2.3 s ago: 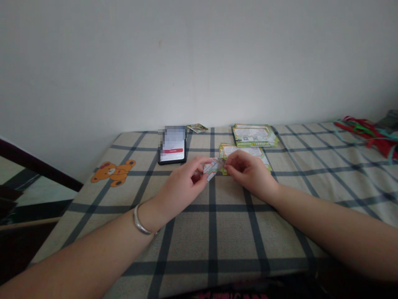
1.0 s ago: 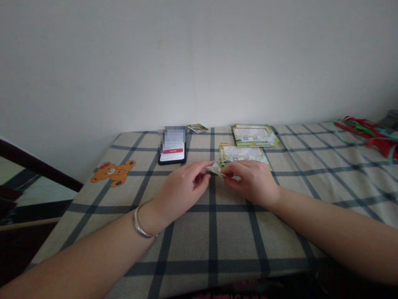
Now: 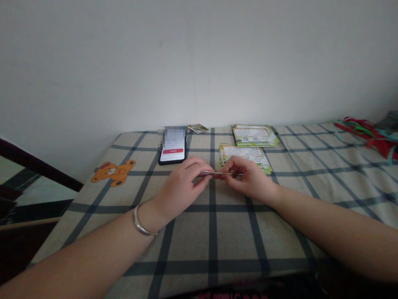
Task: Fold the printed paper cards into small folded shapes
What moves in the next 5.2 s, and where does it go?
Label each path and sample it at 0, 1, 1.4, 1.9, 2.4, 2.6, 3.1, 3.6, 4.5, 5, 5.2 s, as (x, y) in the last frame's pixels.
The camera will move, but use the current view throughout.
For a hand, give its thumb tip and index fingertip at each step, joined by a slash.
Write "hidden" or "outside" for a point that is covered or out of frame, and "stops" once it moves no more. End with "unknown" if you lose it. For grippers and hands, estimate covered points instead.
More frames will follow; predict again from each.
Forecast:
folded green and white printed paper card: (215, 173) (210, 175) (211, 177) (213, 179) (214, 179) (213, 181) (212, 181) (211, 181) (211, 176) (211, 173) (213, 169)
left hand: (208, 176)/(213, 175) (209, 177)/(211, 178) (212, 179)/(214, 182) (212, 180)/(213, 183) (213, 181)/(214, 183) (214, 182)/(215, 185) (214, 182)/(214, 186) (212, 182)/(214, 186) (209, 177)/(212, 181) (211, 174)/(216, 173) (205, 169)/(214, 164)
right hand: (225, 177)/(223, 176) (220, 176)/(222, 176) (221, 180)/(219, 180) (219, 180)/(220, 180) (219, 182)/(221, 181) (222, 183)/(221, 183) (222, 185)/(221, 184) (223, 185)/(221, 183) (222, 181)/(220, 179) (225, 171)/(226, 172) (230, 163)/(232, 164)

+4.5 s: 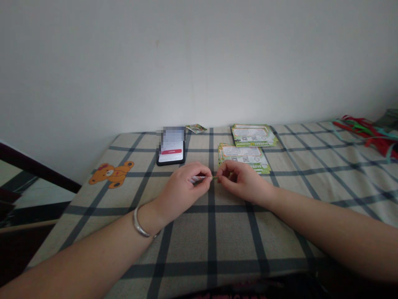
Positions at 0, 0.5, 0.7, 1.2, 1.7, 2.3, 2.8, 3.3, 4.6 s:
left hand: (208, 178)/(211, 181) (210, 175)/(214, 174) (203, 170)/(212, 164) (204, 172)/(210, 163) (209, 176)/(214, 162) (216, 186)/(211, 160) (213, 179)/(210, 161) (208, 177)/(213, 164) (204, 179)/(205, 179)
right hand: (221, 181)/(219, 180) (224, 171)/(224, 172) (229, 163)/(231, 164) (220, 174)/(221, 166) (219, 173)/(218, 162) (216, 178)/(213, 166) (219, 176)/(210, 160) (222, 173)/(210, 164) (223, 177)/(215, 173)

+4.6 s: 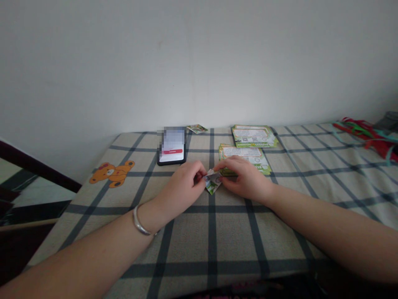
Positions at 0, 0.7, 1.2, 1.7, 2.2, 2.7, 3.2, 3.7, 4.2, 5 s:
right hand: (224, 178)/(216, 173) (223, 179)/(212, 173) (224, 182)/(213, 178) (224, 184)/(210, 182) (224, 187)/(211, 188) (224, 189)/(213, 190) (224, 189)/(213, 191) (227, 186)/(215, 191) (229, 183)/(211, 182) (227, 183)/(213, 177)

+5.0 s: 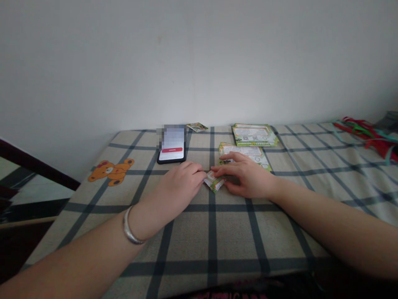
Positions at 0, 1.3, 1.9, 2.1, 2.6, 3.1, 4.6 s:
folded green and white printed paper card: (215, 181) (213, 181) (214, 178) (213, 178) (215, 177) (215, 174) (216, 172)
left hand: (201, 181)/(205, 179) (205, 181)/(206, 179) (210, 188)/(207, 181) (210, 183)/(208, 179) (210, 181)/(210, 180) (207, 176)/(206, 176) (210, 175)/(210, 175)
right hand: (228, 182)/(214, 175) (220, 191)/(215, 188) (222, 184)/(221, 183) (225, 180)/(221, 180) (222, 182)/(216, 179) (224, 175)/(221, 177) (227, 173)/(224, 176)

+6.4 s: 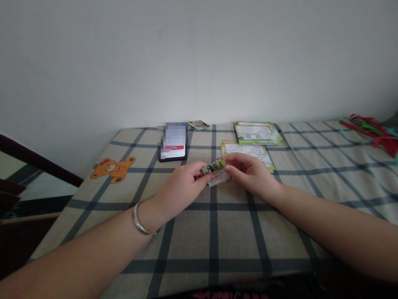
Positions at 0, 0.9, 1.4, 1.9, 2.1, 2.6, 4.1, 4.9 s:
folded green and white printed paper card: (216, 172) (215, 169) (214, 172) (216, 172) (215, 175) (214, 180) stops
left hand: (214, 176)/(214, 175) (215, 178)/(213, 173) (206, 168)/(211, 170) (208, 173)/(210, 172) (208, 176)/(207, 177) (208, 185)/(204, 184) (205, 180)/(201, 181) (208, 176)/(202, 180)
right hand: (222, 170)/(219, 168) (222, 171)/(228, 179) (222, 174)/(221, 173) (226, 175)/(224, 175) (225, 181)/(222, 180) (223, 190)/(218, 190) (226, 180)/(227, 180) (225, 173)/(228, 179)

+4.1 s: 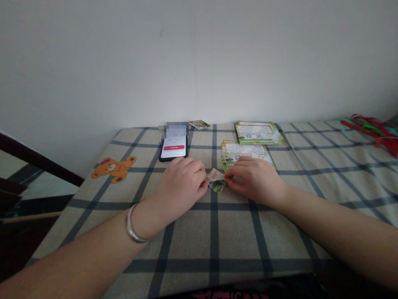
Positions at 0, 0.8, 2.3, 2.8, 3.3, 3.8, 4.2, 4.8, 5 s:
left hand: (206, 180)/(202, 181) (208, 176)/(203, 180) (208, 176)/(211, 171) (207, 177)/(210, 171) (208, 181)/(213, 180) (206, 185)/(214, 182) (205, 187)/(215, 180) (201, 188)/(213, 182) (201, 188)/(212, 182)
right hand: (227, 180)/(228, 180) (226, 173)/(229, 179) (222, 177)/(218, 176) (221, 177)/(217, 177) (221, 178)/(217, 177) (221, 179)/(216, 179) stops

